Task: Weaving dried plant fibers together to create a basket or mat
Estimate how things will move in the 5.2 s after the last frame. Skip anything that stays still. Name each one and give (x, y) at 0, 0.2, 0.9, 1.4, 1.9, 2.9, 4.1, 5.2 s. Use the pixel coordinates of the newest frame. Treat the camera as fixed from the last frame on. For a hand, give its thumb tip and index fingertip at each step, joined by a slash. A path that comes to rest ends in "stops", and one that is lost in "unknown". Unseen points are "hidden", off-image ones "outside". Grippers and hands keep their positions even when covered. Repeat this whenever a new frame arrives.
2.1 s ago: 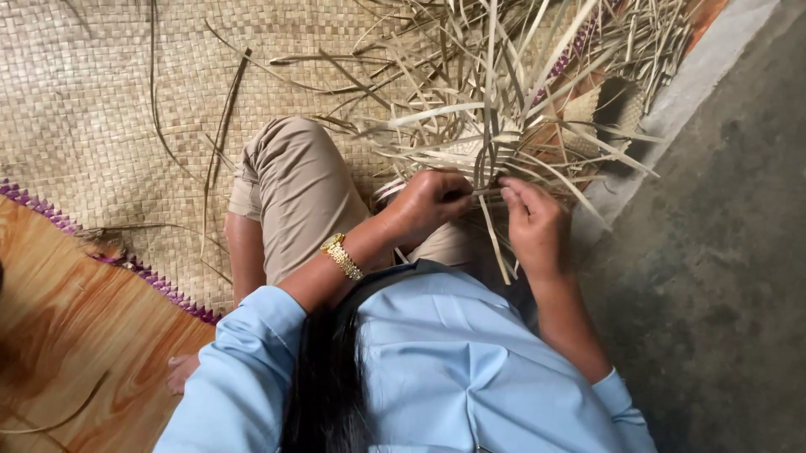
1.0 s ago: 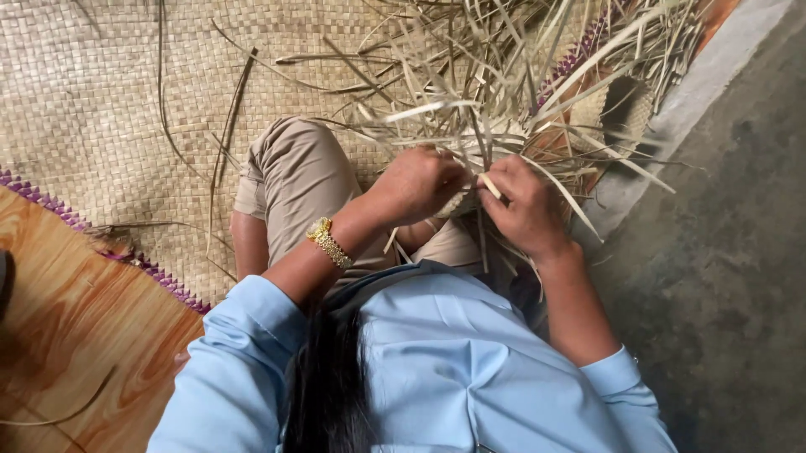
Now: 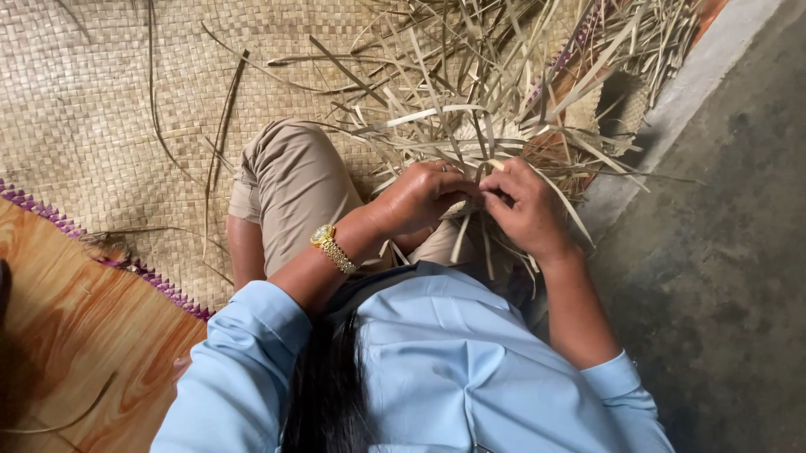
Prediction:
left hand: (467, 198)/(470, 198) (469, 204)/(474, 197) (472, 201)/(476, 192) (476, 200)/(480, 195) (485, 208)/(487, 208) (471, 202)/(474, 187) (466, 193)/(465, 182) (464, 196)/(461, 186)
right hand: (486, 199)/(482, 189) (486, 196)/(481, 187) (487, 194)/(482, 186) (507, 190)/(509, 188) (478, 180)/(482, 179) (478, 223)/(474, 218) (473, 214)/(476, 210) (490, 193)/(483, 180)

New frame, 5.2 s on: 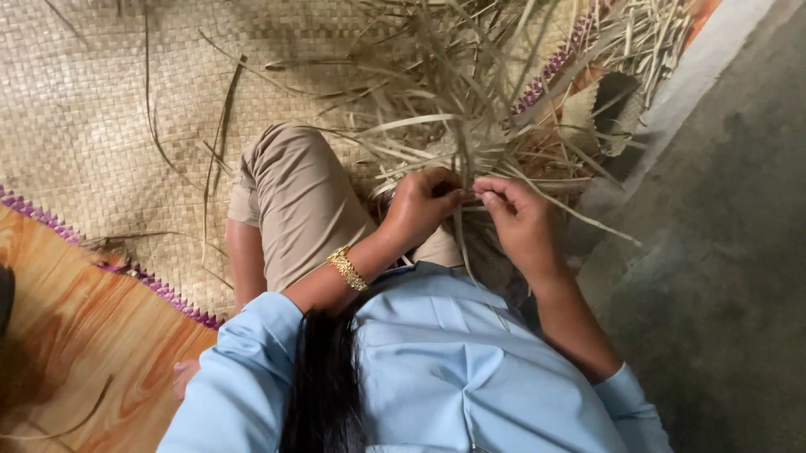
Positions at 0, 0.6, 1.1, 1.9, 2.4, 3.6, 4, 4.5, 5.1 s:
left hand: (462, 198)/(459, 188) (465, 198)/(464, 182) (465, 187)/(458, 175) (466, 197)/(451, 212) (452, 193)/(454, 218) (459, 214)/(457, 201) (454, 217)/(453, 210) (459, 214)/(460, 209) (461, 215)/(465, 207)
right hand: (487, 195)/(480, 182) (483, 188)/(482, 186) (476, 201)/(468, 190) (407, 260)/(394, 268) (418, 268)/(410, 279) (480, 210)/(478, 214) (483, 214)/(480, 197) (489, 199)/(493, 197) (494, 200)/(493, 201)

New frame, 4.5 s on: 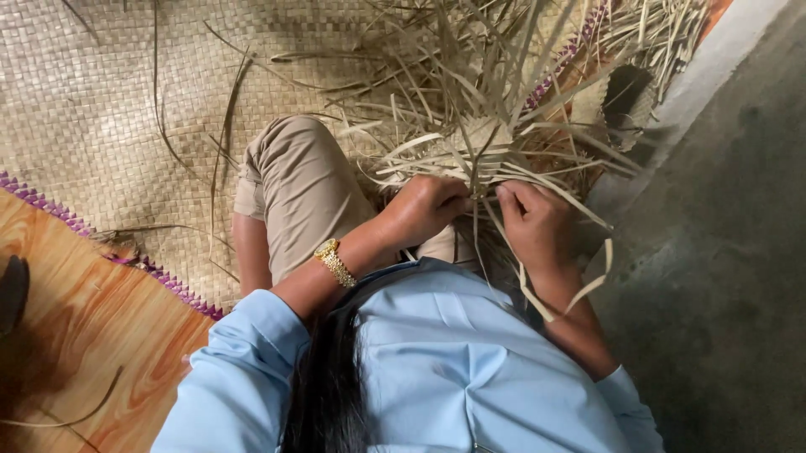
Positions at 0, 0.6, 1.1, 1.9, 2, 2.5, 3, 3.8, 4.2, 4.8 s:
left hand: (466, 207)/(467, 202) (467, 208)/(473, 200) (461, 209)/(465, 197) (452, 190)/(460, 193) (456, 198)/(462, 197) (471, 202)/(475, 198) (471, 199)/(475, 193) (467, 189)/(468, 182) (468, 197)/(471, 188) (466, 207)/(470, 199)
right hand: (498, 191)/(501, 190) (502, 193)/(502, 194) (499, 201)/(505, 196) (475, 200)/(476, 194) (478, 198)/(480, 192) (484, 193)/(481, 187) (503, 197)/(502, 192) (477, 211)/(475, 207) (473, 219)/(469, 213) (494, 197)/(488, 197)

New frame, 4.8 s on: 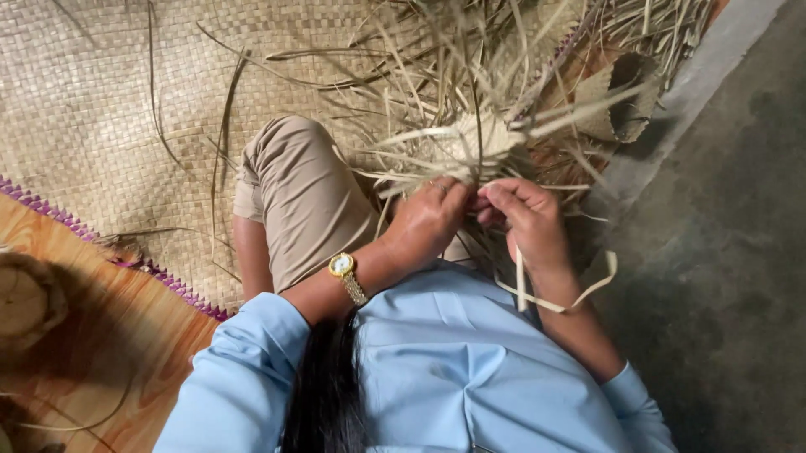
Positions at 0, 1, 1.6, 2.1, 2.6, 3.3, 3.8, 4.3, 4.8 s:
partly woven straw basket with loose strands: (481, 146) (472, 144) (468, 143) (470, 138) (468, 143) (471, 138) (458, 132) (454, 123) (445, 115)
left hand: (463, 201)/(467, 194) (467, 187)/(468, 189) (461, 192)/(458, 179) (460, 187)/(466, 184) (462, 199)/(462, 191) (459, 176)/(456, 174) (449, 176)/(442, 174) (460, 163)/(454, 163) (437, 163)/(434, 152)
right hand: (491, 191)/(485, 191) (481, 189)/(484, 189) (467, 217)/(474, 206) (511, 180)/(502, 187) (479, 158)/(494, 178) (552, 443)/(556, 446) (470, 351)/(457, 350) (477, 189)/(480, 164) (443, 140)/(446, 136)

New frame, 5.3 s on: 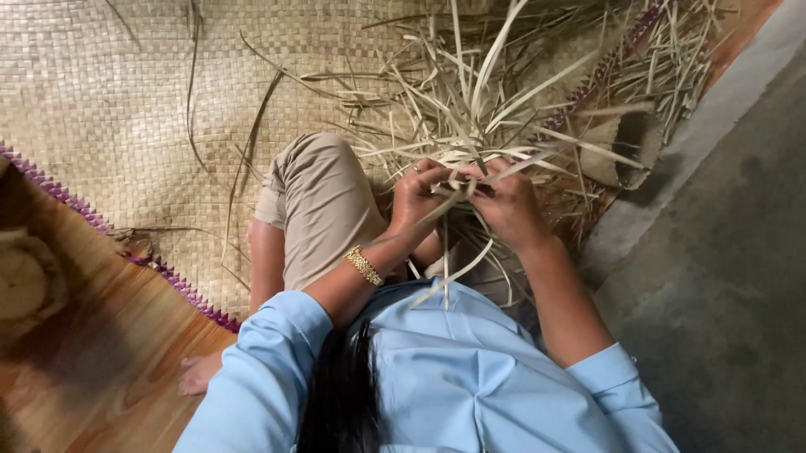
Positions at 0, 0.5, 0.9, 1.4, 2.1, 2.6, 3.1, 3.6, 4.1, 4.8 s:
partly woven straw basket with loose strands: (469, 154) (462, 154) (442, 159) (483, 157) (481, 176) (473, 189) (495, 194) (503, 200) (505, 209) (500, 204)
left hand: (455, 193)/(462, 180) (450, 186)/(443, 199) (453, 208)/(455, 203) (481, 200)/(474, 206) (476, 231)/(484, 232) (493, 230)/(479, 236) (483, 218)/(485, 217) (495, 245)/(495, 236) (497, 256)/(498, 244) (497, 255)/(489, 251)
right hand: (462, 193)/(458, 176) (413, 244)/(408, 248) (420, 260)/(416, 261) (520, 201)/(517, 186) (446, 176)/(506, 130) (453, 162)/(445, 167) (513, 230)/(514, 225) (512, 238)/(507, 238) (524, 242)/(525, 237) (498, 231)/(509, 227)

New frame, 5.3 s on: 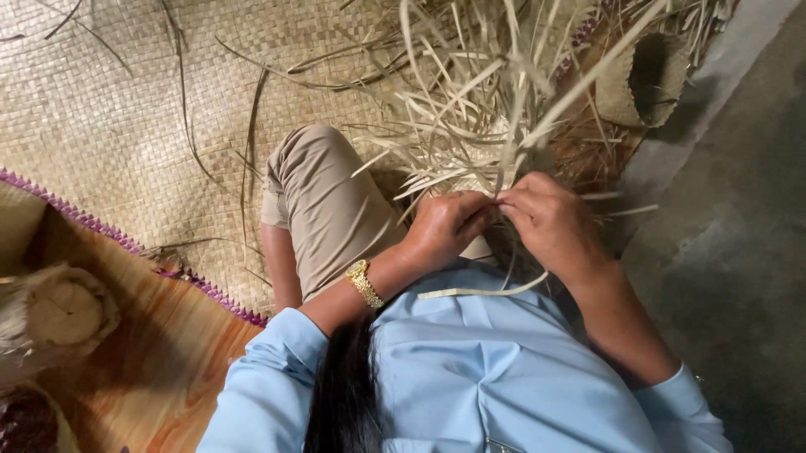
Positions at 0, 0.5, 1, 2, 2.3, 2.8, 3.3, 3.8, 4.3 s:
left hand: (488, 221)/(489, 217) (475, 228)/(470, 226) (495, 211)/(476, 213) (488, 208)/(483, 211) (484, 206)/(480, 213) (482, 203)/(479, 198) (480, 192)/(479, 184) (473, 197)/(479, 180) (471, 185)/(469, 185)
right hand: (502, 209)/(499, 202) (500, 212)/(494, 205) (503, 206)/(505, 195) (496, 228)/(499, 229) (507, 220)/(506, 217) (494, 218)/(493, 220) (500, 191)/(492, 176) (484, 184)/(491, 176) (495, 210)/(486, 203)

